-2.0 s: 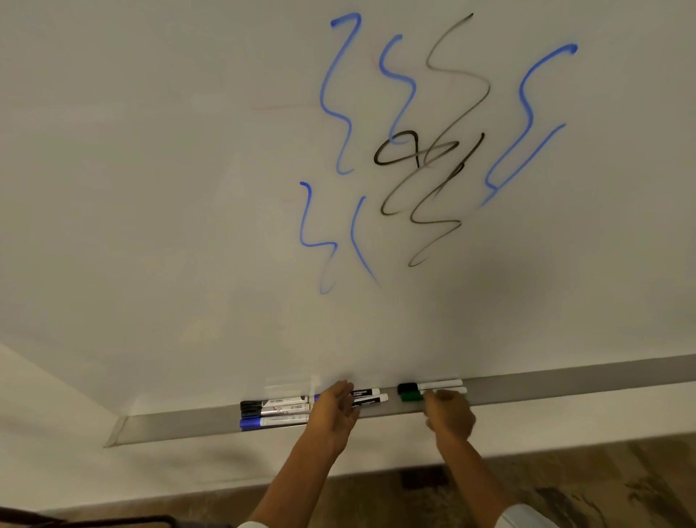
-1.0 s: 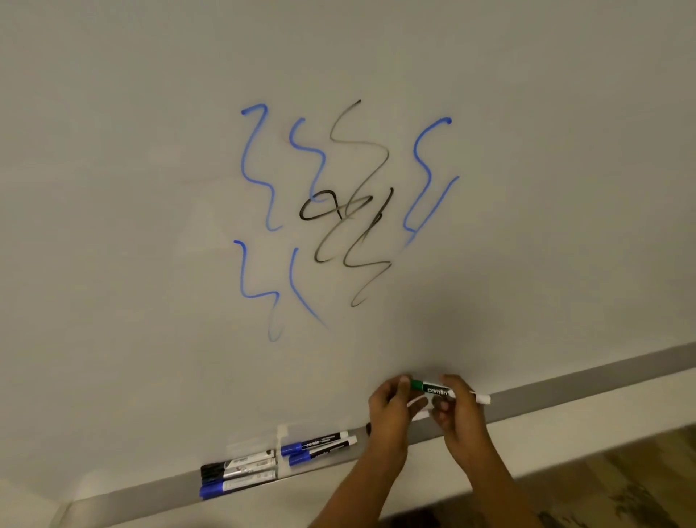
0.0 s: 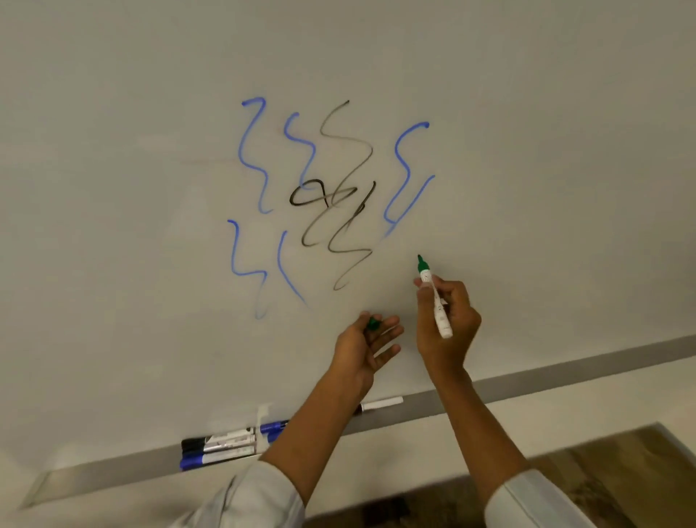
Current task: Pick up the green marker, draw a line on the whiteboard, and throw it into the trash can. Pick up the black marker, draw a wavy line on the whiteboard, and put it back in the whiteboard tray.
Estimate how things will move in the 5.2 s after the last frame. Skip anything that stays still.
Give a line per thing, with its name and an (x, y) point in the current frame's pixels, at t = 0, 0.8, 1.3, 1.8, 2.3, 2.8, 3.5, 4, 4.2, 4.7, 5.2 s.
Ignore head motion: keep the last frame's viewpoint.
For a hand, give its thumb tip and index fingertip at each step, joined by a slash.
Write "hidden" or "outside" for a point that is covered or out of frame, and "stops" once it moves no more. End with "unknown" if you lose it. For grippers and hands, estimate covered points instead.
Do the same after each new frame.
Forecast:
green-capped marker: (434, 297) (429, 385) (433, 422) (530, 522) outside hidden hidden hidden hidden hidden hidden
black-capped marker: (377, 405) (377, 405) (377, 405) (377, 405) (377, 405) (384, 402) (396, 377) (409, 387) (385, 338) (399, 367) (394, 392)
left hand: (369, 314)/(384, 321) (382, 355)/(397, 357) (406, 387)/(426, 395) (493, 485)/(493, 502) (514, 493)/(514, 525) (364, 406)/(364, 409) (357, 357)/(377, 357) (291, 351)/(309, 358) (287, 355)/(306, 364) (289, 360)/(307, 363) (303, 381)/(313, 383)
right hand: (422, 283)/(424, 282) (420, 374)/(414, 379) (416, 415)/(419, 409) (565, 519)/(549, 527) outside (402, 403)/(408, 398) (384, 371)/(374, 371) (396, 374)/(389, 376) (376, 326)/(380, 321) (387, 352)/(390, 354) (378, 378)/(377, 383)

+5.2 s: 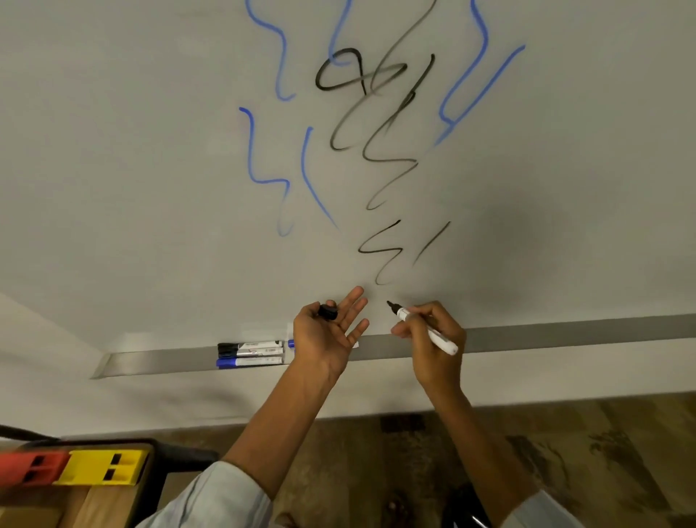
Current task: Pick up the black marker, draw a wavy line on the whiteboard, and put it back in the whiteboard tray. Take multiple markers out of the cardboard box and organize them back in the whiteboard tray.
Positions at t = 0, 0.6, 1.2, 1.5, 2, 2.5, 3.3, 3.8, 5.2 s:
black-capped marker: (423, 328) (355, 372) (318, 383) (316, 361) (292, 356) (308, 347) (308, 347) (308, 347) hidden
left hand: (327, 305)/(336, 308) (318, 341)/(323, 343) (298, 363)/(300, 363) (259, 362)/(275, 358) (259, 365)/(250, 343) (279, 376)/(258, 344) (327, 376)/(303, 343) (275, 365)/(254, 335) outside
right hand: (407, 311)/(405, 315) (344, 360)/(344, 362) (321, 373)/(321, 372) (329, 354)/(326, 363) (335, 346)/(327, 357) (301, 380)/(330, 346) (335, 377)/(362, 348) (285, 378)/(291, 343) outside

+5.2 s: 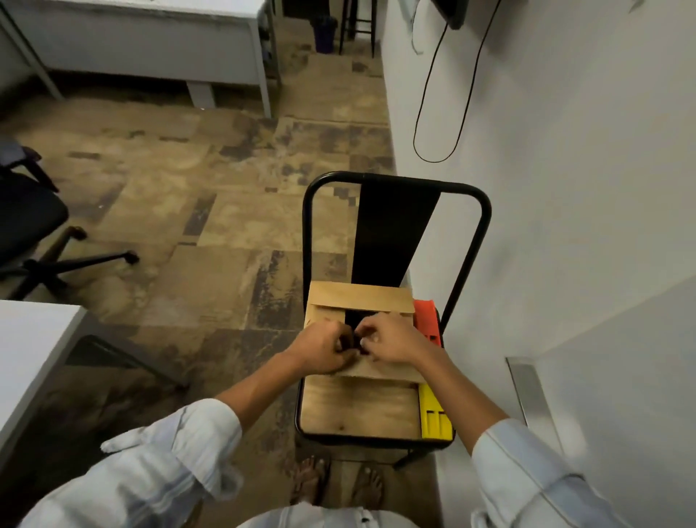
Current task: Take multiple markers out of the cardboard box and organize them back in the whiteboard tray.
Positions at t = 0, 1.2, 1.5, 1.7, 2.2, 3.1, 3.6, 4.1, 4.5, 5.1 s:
cardboard box: (360, 330) (377, 337) (376, 331) (374, 329) (375, 327) (378, 328) (377, 325) (372, 326) (365, 325) (374, 323)
bunch of blue and green markers: hidden (373, 318) (355, 324) (346, 333) (372, 330) (429, 324) (471, 321) (454, 341) (431, 344) (482, 397)
left hand: (359, 353)/(350, 348) (368, 360)/(356, 297) (361, 357)/(337, 308) (364, 357)/(339, 308) (365, 357)/(348, 306) (381, 328)/(363, 282) (381, 328)/(373, 302) (369, 326)/(386, 298) (364, 321)/(385, 302) (489, 337)/(486, 343)
right hand: (363, 341)/(357, 337) (387, 343)/(397, 326) (378, 341)/(378, 323) (364, 342)/(361, 328) (332, 343)/(336, 314) (406, 320)/(410, 321) (451, 313)/(434, 305) (441, 328)/(433, 309) (419, 327)/(418, 304) (481, 360)/(465, 350)

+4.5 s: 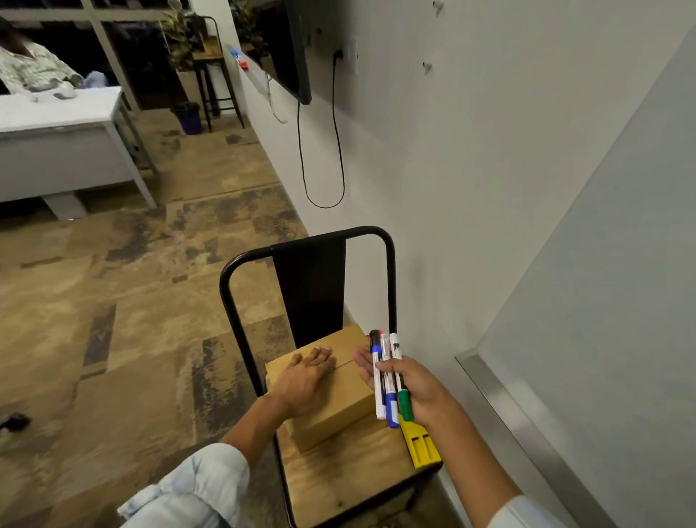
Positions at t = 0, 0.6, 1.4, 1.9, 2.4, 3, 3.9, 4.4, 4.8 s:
bunch of blue and green markers: (389, 378) (450, 408) outside outside (637, 517) (624, 514) (578, 489) stops
left hand: (322, 382)/(335, 353) (432, 350)/(433, 356) (612, 482)/(607, 449) (635, 480)/(636, 467) (598, 450)/(602, 445) (607, 464)/(622, 444) (555, 450)/(550, 438) (549, 451)/(548, 443) (550, 467)/(551, 448)
right hand: (373, 368)/(364, 345) (434, 375)/(418, 372) (677, 526)/(665, 518) outside (659, 519)/(663, 514) (630, 504)/(635, 493) (569, 522)/(577, 486) (560, 513)/(578, 506) (563, 512)/(568, 505)

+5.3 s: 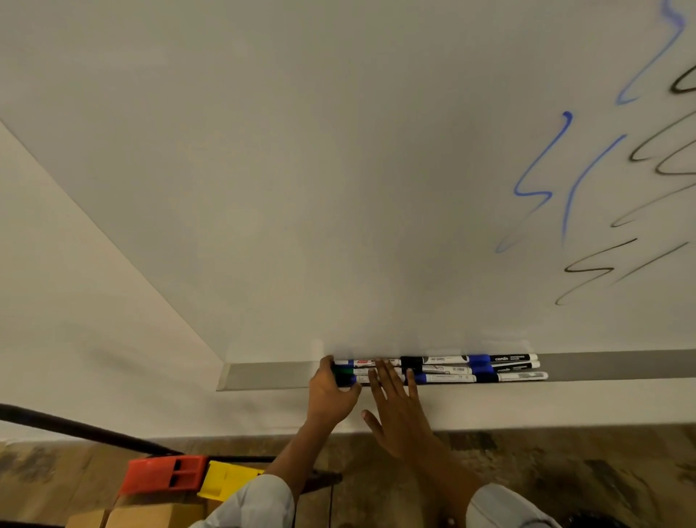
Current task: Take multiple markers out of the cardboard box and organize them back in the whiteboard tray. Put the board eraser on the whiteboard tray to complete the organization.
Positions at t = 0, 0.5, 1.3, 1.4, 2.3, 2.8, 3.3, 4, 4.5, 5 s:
bunch of blue and green markers: (368, 371) (399, 371) (417, 370) stops
red board eraser: (164, 475) (164, 475) (164, 475) (164, 475) (160, 475) (198, 429) (334, 364) (348, 372) (354, 371) (354, 371)
yellow board eraser: (229, 481) (229, 481) (229, 481) (229, 481) (229, 482) (275, 459) (430, 385) (497, 393) (571, 369) (633, 361)
left hand: (361, 383)/(339, 359) (393, 384)/(361, 353) (336, 379)/(320, 369) (298, 384)/(286, 377) (174, 481)/(180, 452) (206, 444)/(202, 426) (340, 376)/(352, 341) (381, 388)/(382, 372) (513, 369)/(504, 361) (557, 368)/(547, 357)
right hand: (364, 406)/(375, 382) (394, 411)/(408, 378) (366, 417)/(362, 387) (335, 423)/(330, 393) (232, 511)/(237, 464) (281, 489)/(280, 445) (445, 413)/(436, 373) (517, 423)/(504, 383) (592, 395)/(581, 359) (663, 385)/(646, 351)

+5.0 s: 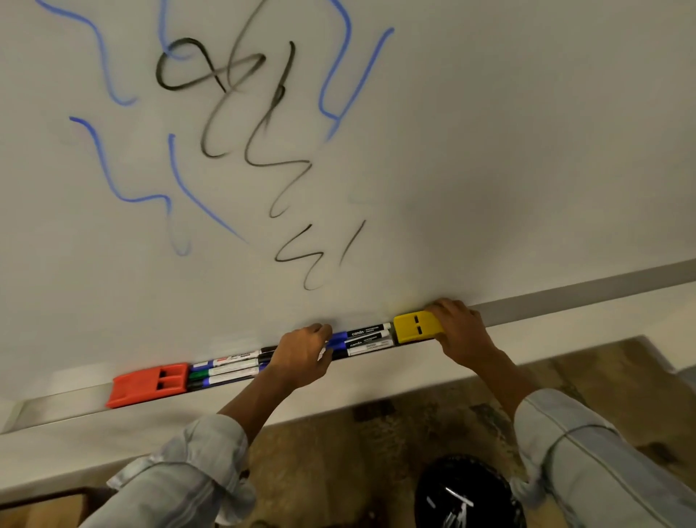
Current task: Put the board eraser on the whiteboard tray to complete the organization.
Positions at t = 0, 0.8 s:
left hand: (334, 346)/(330, 337) (330, 370)/(326, 338)
right hand: (441, 343)/(429, 314) (419, 360)/(421, 331)

